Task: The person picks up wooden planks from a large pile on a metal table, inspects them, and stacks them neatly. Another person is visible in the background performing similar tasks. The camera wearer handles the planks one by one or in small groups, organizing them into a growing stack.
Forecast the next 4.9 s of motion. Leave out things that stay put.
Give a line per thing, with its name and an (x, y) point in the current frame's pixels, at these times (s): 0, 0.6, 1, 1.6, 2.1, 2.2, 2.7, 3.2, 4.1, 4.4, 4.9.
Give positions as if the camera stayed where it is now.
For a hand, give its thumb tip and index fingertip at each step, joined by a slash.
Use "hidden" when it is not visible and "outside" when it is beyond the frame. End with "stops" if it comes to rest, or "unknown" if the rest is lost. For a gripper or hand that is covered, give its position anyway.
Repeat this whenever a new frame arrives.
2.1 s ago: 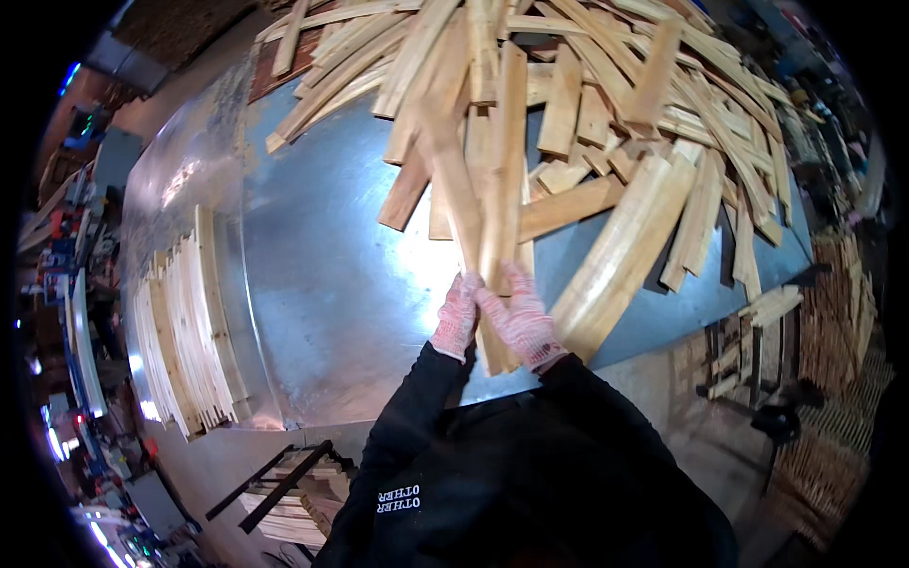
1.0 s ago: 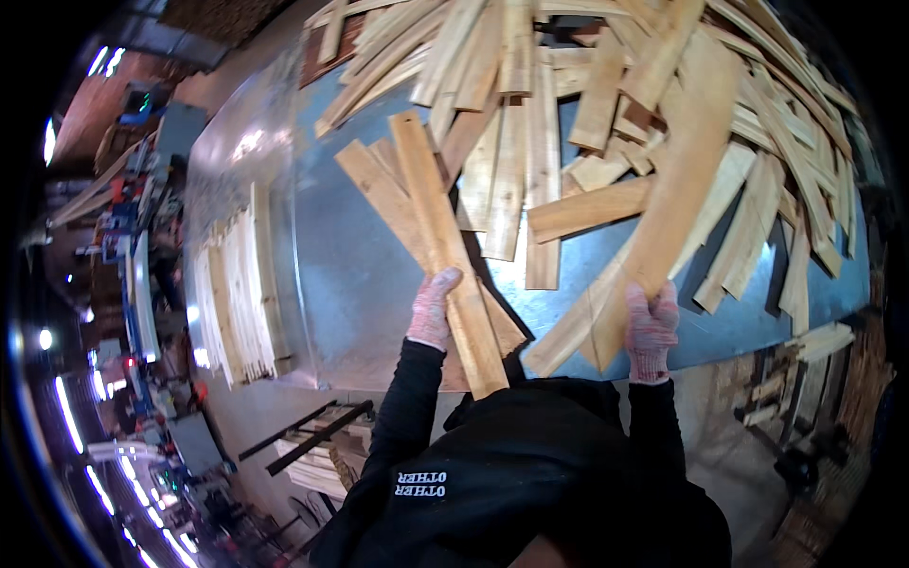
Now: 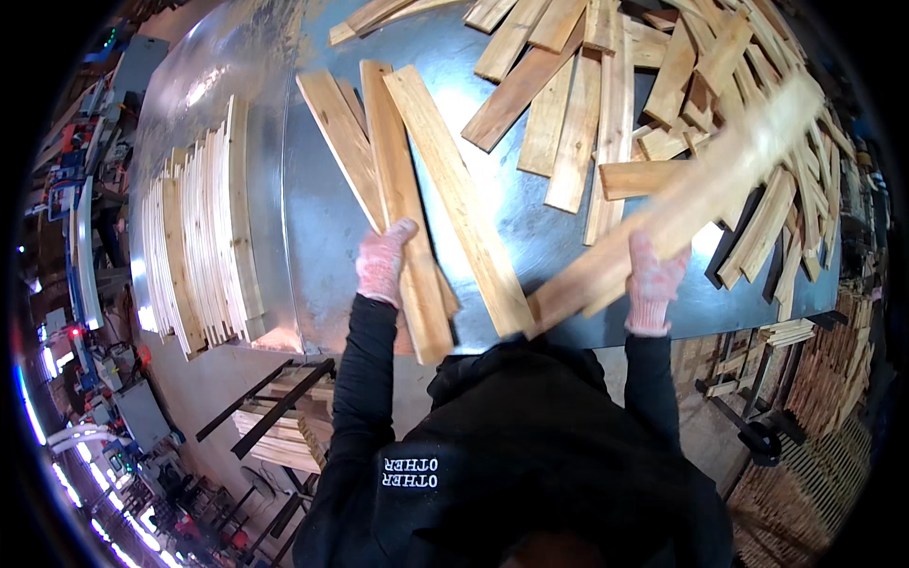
bunch of wooden planks: (391, 199) (380, 197) (346, 223) (347, 231) (347, 231) (347, 231) (343, 211) (341, 202) (236, 222) hidden hidden
yellowish wooden plank: (457, 195) (457, 195) (457, 195) (438, 185) (426, 205) (407, 208) (362, 205) (356, 191) (250, 224) hidden hidden
pale pink-streaked plank: (682, 202) (500, 86) (478, 116) (518, 170) (433, 201) (413, 205) (363, 204) (353, 189) (258, 219) hidden hidden
light wooden plank: (689, 220) (518, 164) (506, 133) (530, 118) (463, 178) (470, 188) (375, 194) (359, 183) (263, 213) hidden hidden
orange-tan wooden plank: (653, 179) (653, 179) (653, 179) (653, 179) (653, 179) (653, 179) (653, 179) (653, 179) (677, 172) (655, 185) (642, 152)
tan wooden plank: (724, 53) (724, 53) (724, 53) (724, 53) (724, 53) (724, 53) (724, 53) (724, 53) (724, 53) (724, 53) (751, 61)
left hand: (410, 221)/(399, 227) (398, 233)/(378, 225) (366, 271)/(331, 261) (465, 263)/(434, 225) (465, 267)/(446, 243) (452, 281)/(424, 266) (399, 286)/(338, 274) (363, 260)/(353, 256) (299, 270)/(259, 257) (562, 262)/(544, 224) (643, 162)/(628, 151)
right hand: (633, 228)/(673, 215) (540, 180)/(565, 143) (529, 247)/(557, 193) (568, 229)/(524, 226) (485, 266)/(491, 244) (483, 282)/(486, 263) (428, 302)/(419, 288) (356, 234)/(381, 188) (618, 198)/(613, 142) (616, 195)/(617, 163) (699, 66)/(736, 64)

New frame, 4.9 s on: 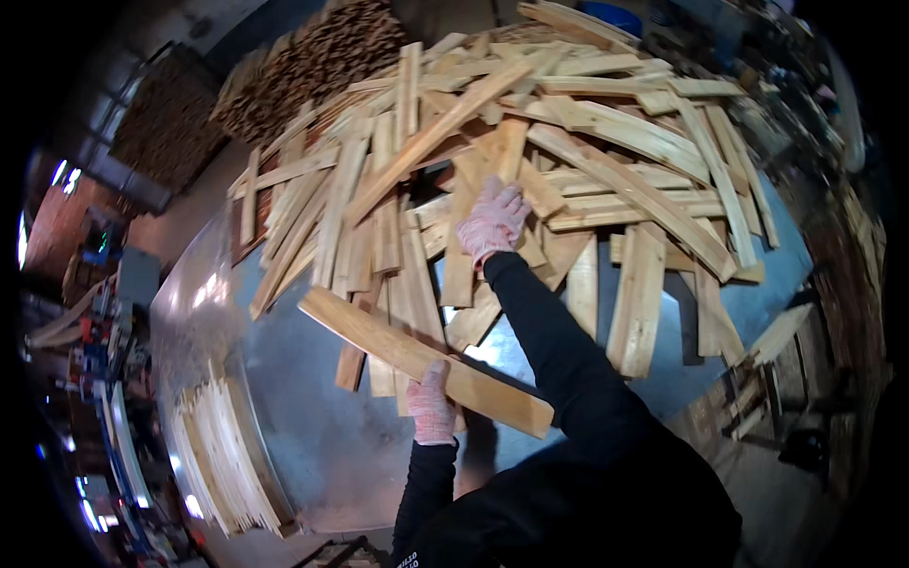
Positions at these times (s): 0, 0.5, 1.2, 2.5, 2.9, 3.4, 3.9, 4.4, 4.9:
orange-tan wooden plank: (423, 364) (495, 382) (475, 383) (423, 395) (434, 401) (427, 411) (351, 461) (322, 458) (312, 450)
tan wooden plank: (506, 163) (499, 359) (472, 373) (421, 392) (435, 393) (427, 405) (353, 456) (328, 455) (319, 446)
grained wooden plank: (638, 298) (638, 298) (462, 365) (418, 389) (435, 378) (427, 395) (352, 456) (327, 453) (320, 445)
long golden plank: (438, 131) (438, 131) (438, 131) (396, 384) (420, 391) (413, 405) (346, 441) (326, 444) (323, 441)
reddish-tan wooden plank: hidden (494, 172) (494, 172) (494, 172) (473, 138) (458, 259) (402, 345) (353, 417) (330, 439)
long pale plank: (423, 291) (423, 291) (423, 291) (423, 291) (423, 291) (423, 291) (423, 291) (423, 291) (429, 348)
left hand: (438, 364)/(433, 355) (506, 378)/(503, 368) (496, 391)/(506, 379) (427, 398)/(436, 377) (441, 390)/(442, 381) (437, 407)/(436, 399) (360, 446)/(353, 447) (355, 470)/(317, 470) (356, 468)/(313, 464)
right hand: (468, 220)/(503, 177) (595, 338)/(591, 299) (525, 392)/(522, 349) (488, 404)/(480, 377) (489, 192)/(524, 161) (526, 301)/(507, 304) (468, 394)/(461, 350) (408, 481)/(401, 447) (409, 346)/(434, 317)

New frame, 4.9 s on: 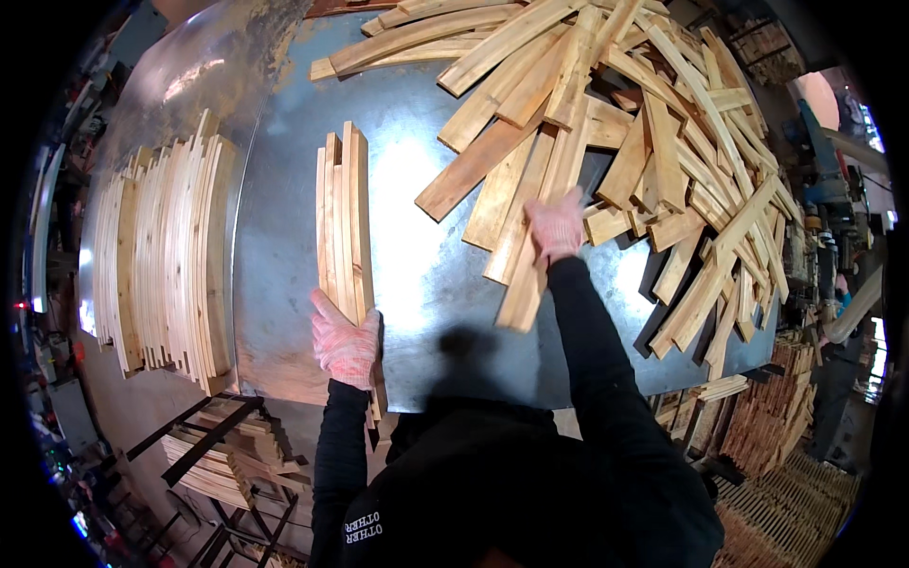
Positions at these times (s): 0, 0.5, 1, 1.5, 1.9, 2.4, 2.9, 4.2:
orange-tan wooden plank: (327, 270) (324, 262) (325, 265) (334, 271) (314, 287) (279, 275) (248, 275) hidden
tan wooden plank: (337, 267) (335, 259) (335, 262) (343, 269) (323, 281) (288, 272) (254, 273) hidden
grained wooden plank: (345, 267) (344, 258) (343, 260) (352, 267) (331, 279) (296, 268) (260, 270) hidden
long golden plank: (354, 263) (361, 248) (360, 247) (361, 263) (325, 280) (280, 269) (234, 269) hidden
reddish-tan wooden plank: (362, 263) (363, 251) (361, 256) (366, 265) (342, 274) (304, 263) (265, 266) hidden
long pale plank: (551, 220) (372, 252) (369, 256) (373, 263) (349, 271) (311, 259) (271, 264) hidden
knotty yellow plank: (574, 68) (574, 68) (453, 210) (381, 262) (353, 267) (313, 256) (268, 262) hidden
olive-tan wooden plank: hidden hidden hidden hidden hidden hidden (262, 285) (317, 292)
pale knotty plank: (520, 213) (520, 213) (520, 213) (520, 213) (520, 213) (520, 213) (520, 213) (473, 162)
left hand: (372, 315)/(309, 290) (381, 333)/(315, 305) (381, 326)/(314, 305) (391, 323)/(324, 291) (317, 308)/(323, 300) (285, 315)/(292, 320) (233, 347)/(238, 353) (362, 354)/(358, 347)
right hand: (528, 204)/(565, 195) (462, 139)/(496, 118) (426, 331)/(446, 282) (482, 164)/(506, 142) (362, 320)/(370, 270) (324, 311)/(334, 262) (282, 325)/(279, 278) (407, 213)/(396, 194)

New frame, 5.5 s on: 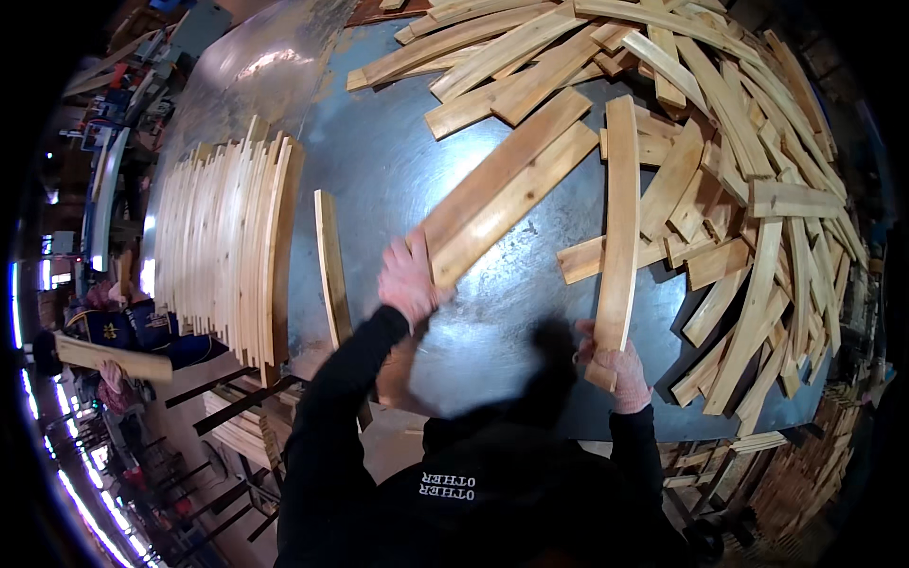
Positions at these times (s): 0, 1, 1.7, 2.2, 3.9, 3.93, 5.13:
olive-tan wooden plank: (335, 291) (335, 291) (335, 291) (335, 291) (255, 232) (247, 233) (245, 251)
reddish-brown plank: (501, 168) (504, 269) (520, 278) (496, 286) (488, 277) (486, 275) hidden
pale knotty plank: (514, 202) (481, 274) (488, 262) (483, 291) (453, 283) (452, 280) hidden
smooth tan plank: (619, 234) (586, 213) (602, 230) (506, 285) (500, 278) (496, 277) hidden
golden knotty plank: hidden (548, 292) (548, 292) (548, 292) (494, 283) (492, 282) hidden
left hand: (446, 297)/(416, 239) (491, 394)/(472, 345) (491, 367)/(463, 337) (504, 391)/(489, 348) (259, 326)/(240, 315) (253, 322)/(236, 313) (298, 329)/(261, 308)
right hand: (602, 354)/(584, 325) (563, 310)/(577, 287) (574, 350)/(597, 313) (506, 375)/(517, 345) (473, 282)/(515, 231) (472, 281)/(515, 230) (665, 245)/(693, 221)

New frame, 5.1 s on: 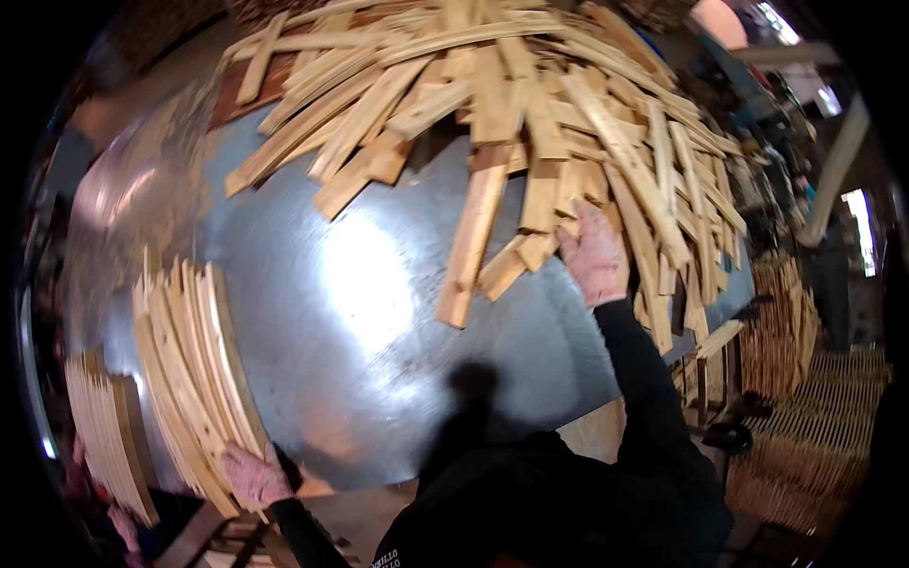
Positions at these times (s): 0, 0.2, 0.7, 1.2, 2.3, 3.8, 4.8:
pinkish knotty plank: (474, 227) (474, 227) (472, 181) (484, 198) (332, 371) hidden hidden
honey-colored plank: (490, 92) (490, 92) (490, 92) (499, 203) (395, 343) hidden hidden
brown-striped pale plank: hidden hidden hidden (579, 161) hidden (307, 333) (248, 380)
left hand: (266, 450)/(222, 444) (288, 411)/(242, 406) (466, 289)/(434, 262) (530, 284)/(489, 270) (500, 445)/(474, 413) (233, 429)/(193, 421) (214, 461)/(173, 447)
right hand: (561, 235)/(577, 205) (634, 218)/(661, 194) (612, 247)/(628, 209) (545, 322)/(544, 317) (517, 87)/(503, 90) (261, 311)/(234, 333) (431, 174)/(432, 130)

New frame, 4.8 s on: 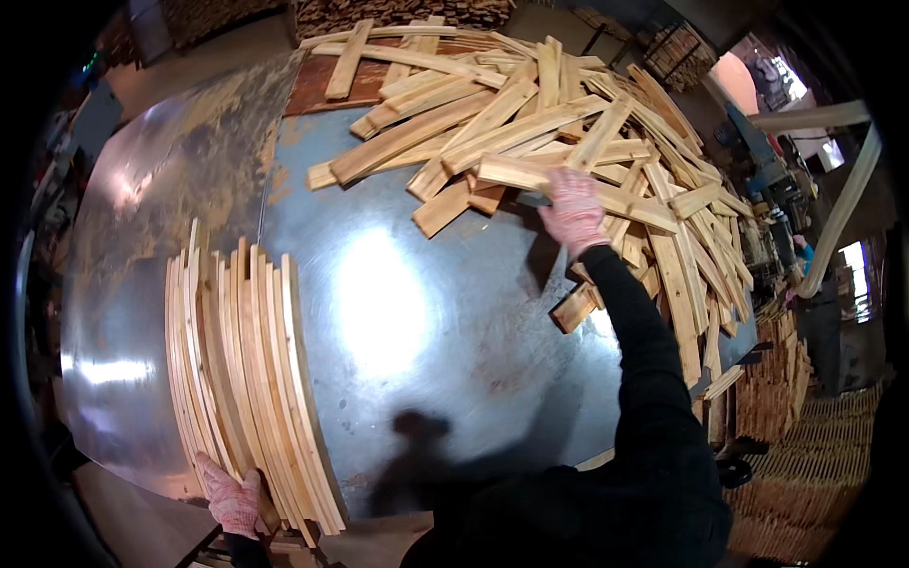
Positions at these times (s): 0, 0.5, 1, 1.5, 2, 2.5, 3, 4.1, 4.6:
pinkish-tan plank: (575, 190) (542, 265) (527, 308) (567, 307) (567, 307) (567, 307) (567, 307) (561, 332) (579, 319)
light yellow plank: (598, 136) (598, 136) (662, 184) (575, 245) (252, 342) (231, 380) (219, 388) hidden hidden
cream wooden plank: hidden (684, 261) (684, 261) (680, 229) (664, 266) (617, 264) (257, 386) (261, 397) (261, 397)
streaked tan plank: hidden (640, 229) (640, 229) (640, 229) (640, 229) hidden hidden (538, 315) (593, 287)
long streaked plank: hidden hidden hidden hidden hidden hidden hidden (595, 158) (588, 198)
left hand: (249, 477)/(197, 456) (569, 309)/(554, 294) (555, 340)/(538, 328) (553, 335)/(533, 323) (287, 430)/(263, 437) (249, 452)/(192, 439) (254, 442)/(196, 432) (541, 370)/(522, 346) (541, 361)/(518, 355)
right hand: (536, 211)/(544, 172) (603, 235)/(611, 221) (655, 250)/(678, 220) (671, 253)/(693, 232) (666, 321)/(688, 287) (616, 319)/(614, 300) (234, 403)/(262, 365) (573, 292)/(561, 258) (593, 194)/(586, 168)

